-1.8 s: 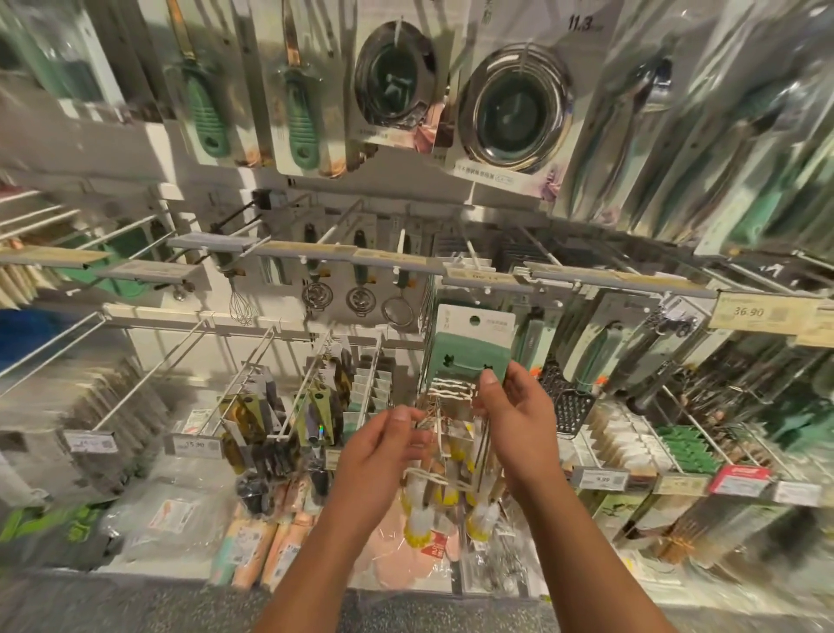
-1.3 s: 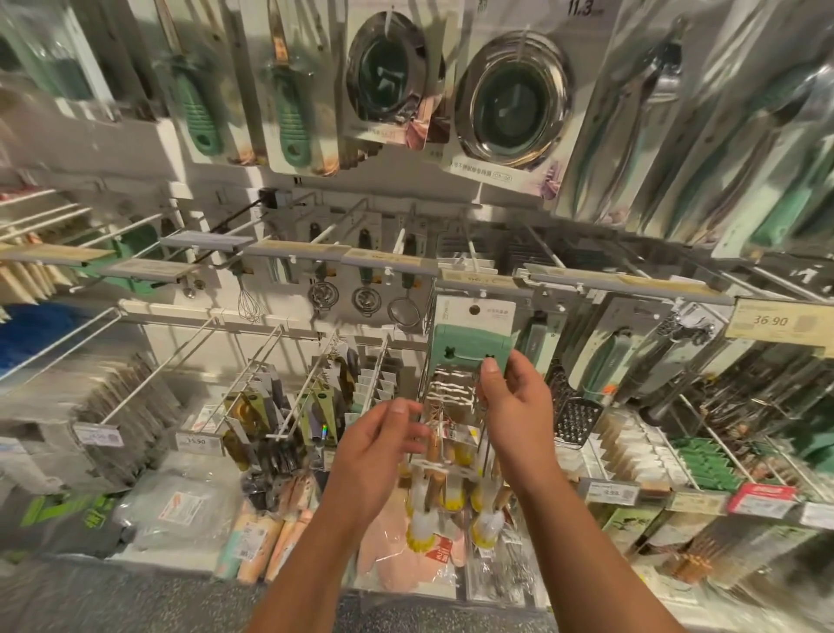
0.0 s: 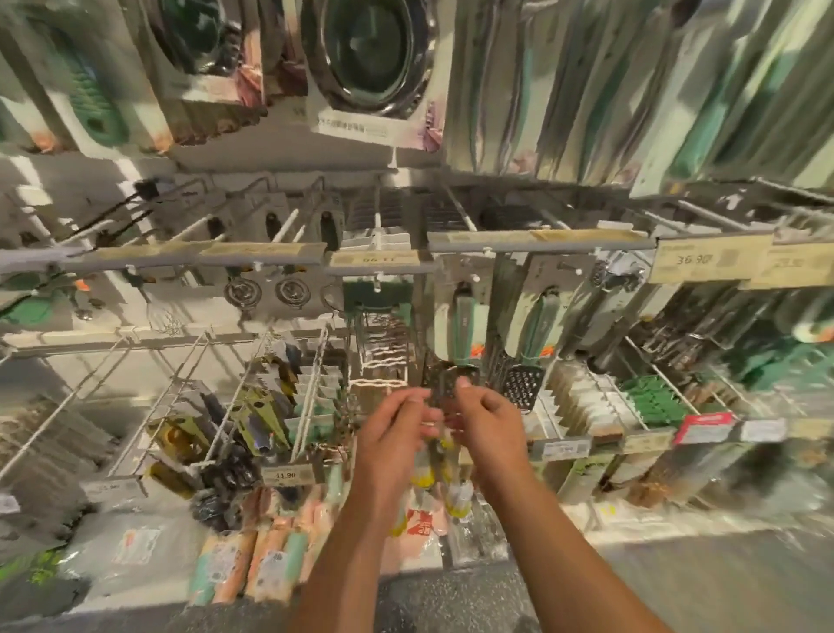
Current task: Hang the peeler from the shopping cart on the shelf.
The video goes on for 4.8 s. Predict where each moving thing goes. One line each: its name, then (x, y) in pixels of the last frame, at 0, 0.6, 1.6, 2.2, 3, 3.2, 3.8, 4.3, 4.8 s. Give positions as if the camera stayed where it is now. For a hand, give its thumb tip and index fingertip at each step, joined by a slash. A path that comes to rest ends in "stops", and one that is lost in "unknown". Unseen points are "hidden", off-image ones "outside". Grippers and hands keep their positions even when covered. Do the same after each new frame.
left hand: (417, 397)/(433, 392) outside outside outside outside outside outside outside outside
right hand: (457, 380)/(447, 407) outside outside outside outside outside outside outside outside

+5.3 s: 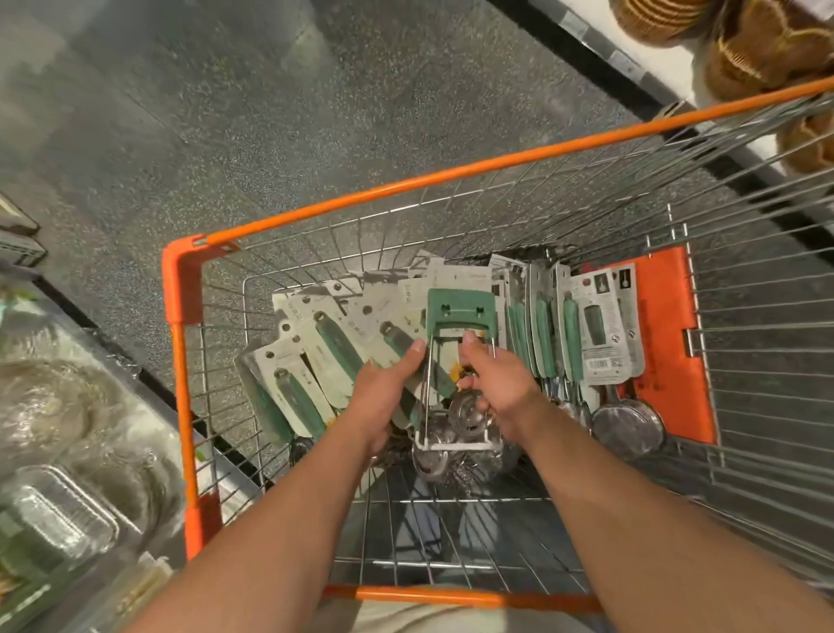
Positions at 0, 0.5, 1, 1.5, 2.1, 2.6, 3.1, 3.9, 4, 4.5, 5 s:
green-handled wire masher on card: (461, 356) (455, 348) (371, 467) outside hidden hidden hidden hidden hidden hidden hidden
green-handled strainer on card: (420, 362) (377, 376) outside hidden hidden hidden hidden hidden hidden hidden hidden
pair of green-handled strainers on cards: (358, 368) (383, 412) (336, 612) outside hidden hidden hidden hidden hidden hidden hidden
left hand: (428, 329)/(390, 350) (385, 355)/(380, 362) (267, 579)/(259, 565) unknown
right hand: (465, 330)/(457, 357) (448, 329)/(452, 331) (355, 469)/(335, 450) unknown

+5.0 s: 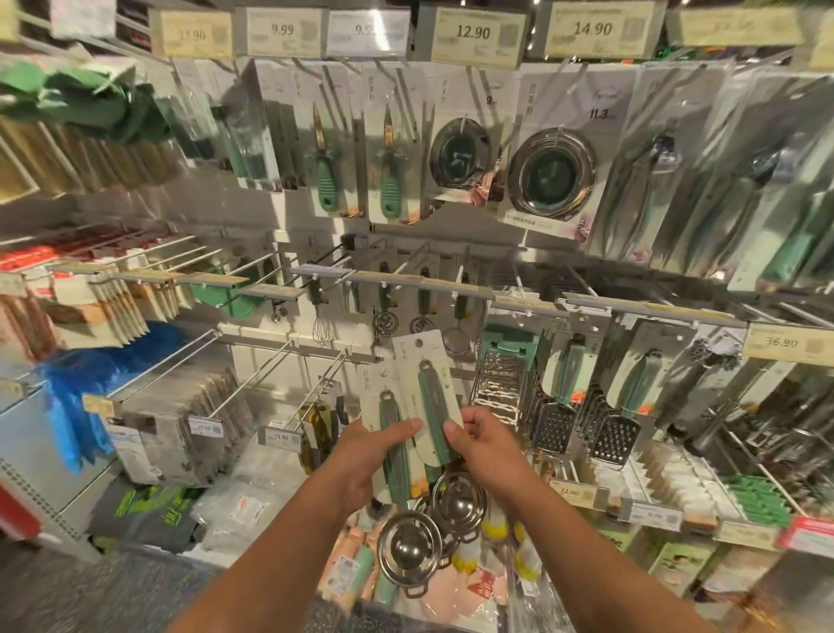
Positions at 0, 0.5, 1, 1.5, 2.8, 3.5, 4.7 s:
green-handled strainer on card: (438, 424) (433, 426) (411, 381) (398, 371) (392, 376) (388, 313) (388, 313)
pair of green-handled strainers on cards: (396, 463) (375, 456) (332, 424) (323, 410) (329, 408) (350, 406) (396, 375)
left hand: (432, 422)/(413, 419) (393, 419)/(376, 419) (347, 393)/(328, 397) (336, 384)/(326, 383) (326, 354)/(339, 367) (346, 350)/(359, 359) (367, 378)/(369, 371)
right hand: (446, 421)/(445, 420) (440, 419)/(431, 416) (416, 369)/(417, 364) (406, 349)/(421, 345) (396, 347)/(397, 364) (383, 357)/(383, 369) (397, 344)/(415, 343)

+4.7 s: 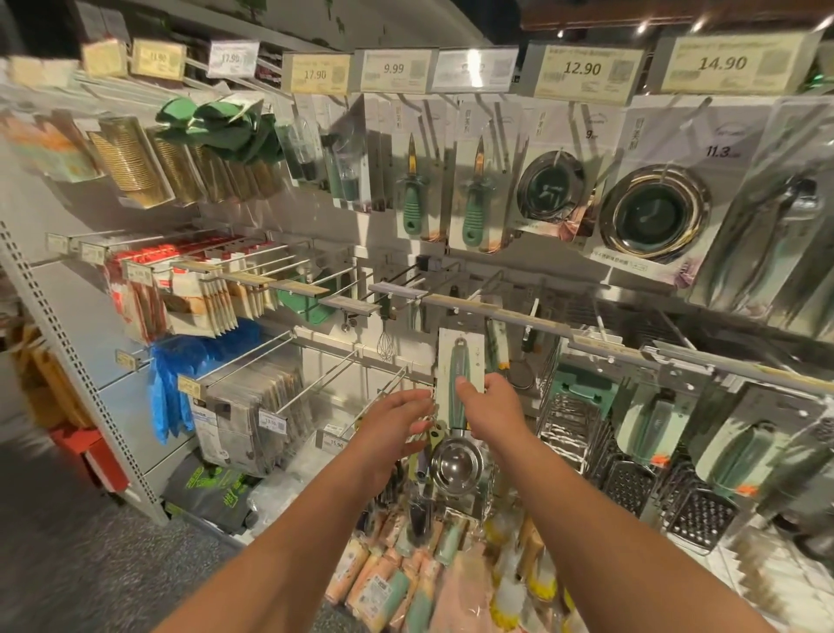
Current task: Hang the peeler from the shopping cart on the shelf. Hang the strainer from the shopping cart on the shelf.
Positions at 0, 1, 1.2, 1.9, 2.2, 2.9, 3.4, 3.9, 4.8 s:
pair of green-handled strainers on cards: (459, 405) (480, 344) stops
left hand: (429, 403)/(431, 396) (520, 536)/(512, 552) outside unknown
right hand: (462, 372)/(480, 373) outside outside unknown

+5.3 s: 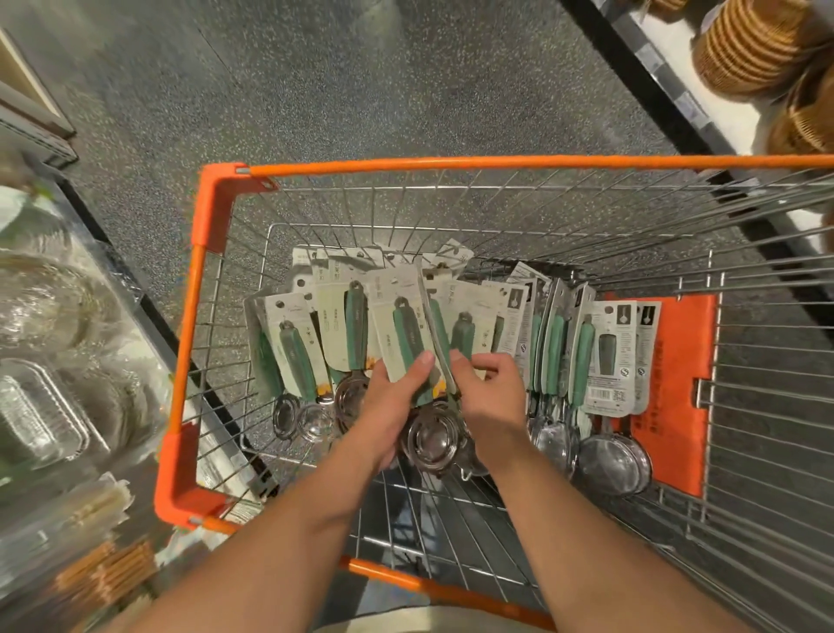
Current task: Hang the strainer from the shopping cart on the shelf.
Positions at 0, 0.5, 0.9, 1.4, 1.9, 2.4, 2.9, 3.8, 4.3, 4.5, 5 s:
green-handled strainer on card: (463, 355) (451, 363) (418, 421) outside hidden hidden hidden hidden hidden hidden hidden
green-handled strainer on card: (439, 346) (408, 350) (322, 374) outside hidden hidden hidden hidden hidden hidden hidden
green-handled strainer on card: (410, 350) (362, 345) (243, 367) outside hidden hidden hidden hidden hidden hidden hidden
left hand: (441, 347)/(416, 345) (406, 354)/(411, 345) (305, 379)/(325, 345) outside unknown
right hand: (453, 349)/(466, 359) (441, 355)/(463, 347) (395, 368)/(445, 344) outside/(105, 602) unknown

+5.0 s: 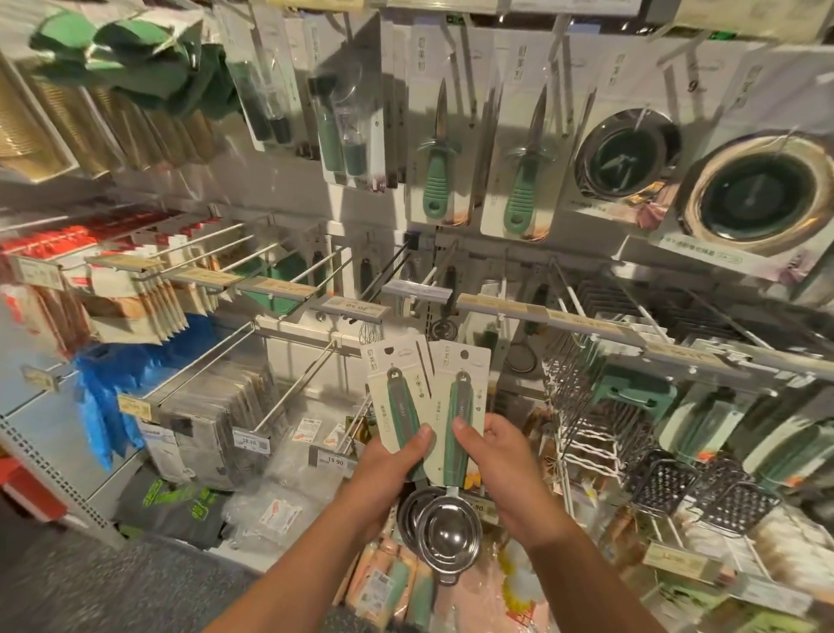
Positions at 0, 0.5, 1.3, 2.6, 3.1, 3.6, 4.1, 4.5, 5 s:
green-handled strainer on card: (456, 446) (495, 438) (495, 423) (498, 336) (498, 336) hidden hidden hidden hidden
green-handled strainer on card: (407, 427) (415, 423) (401, 419) (456, 459) (498, 453) (505, 432) (481, 381) (498, 339) (498, 339)
pair of green-handled strainers on cards: (420, 415) (430, 407) (415, 405) (417, 407) (436, 437) (425, 427) (413, 426) (434, 436) (452, 445)
left hand: (434, 428)/(432, 416) (441, 413)/(433, 403) (427, 412)/(417, 400) (433, 414)/(461, 425) (435, 404)/(438, 409) (422, 390)/(417, 396) (409, 391)/(402, 391) (434, 408)/(437, 405) (456, 426)/(450, 412)
right hand: (454, 419)/(451, 419) (494, 412)/(492, 401) (492, 380)/(498, 382) (455, 422)/(465, 432) (494, 418)/(491, 411) (502, 392)/(506, 384) (491, 377)/(510, 372) (464, 400)/(461, 404) (468, 418)/(460, 417)

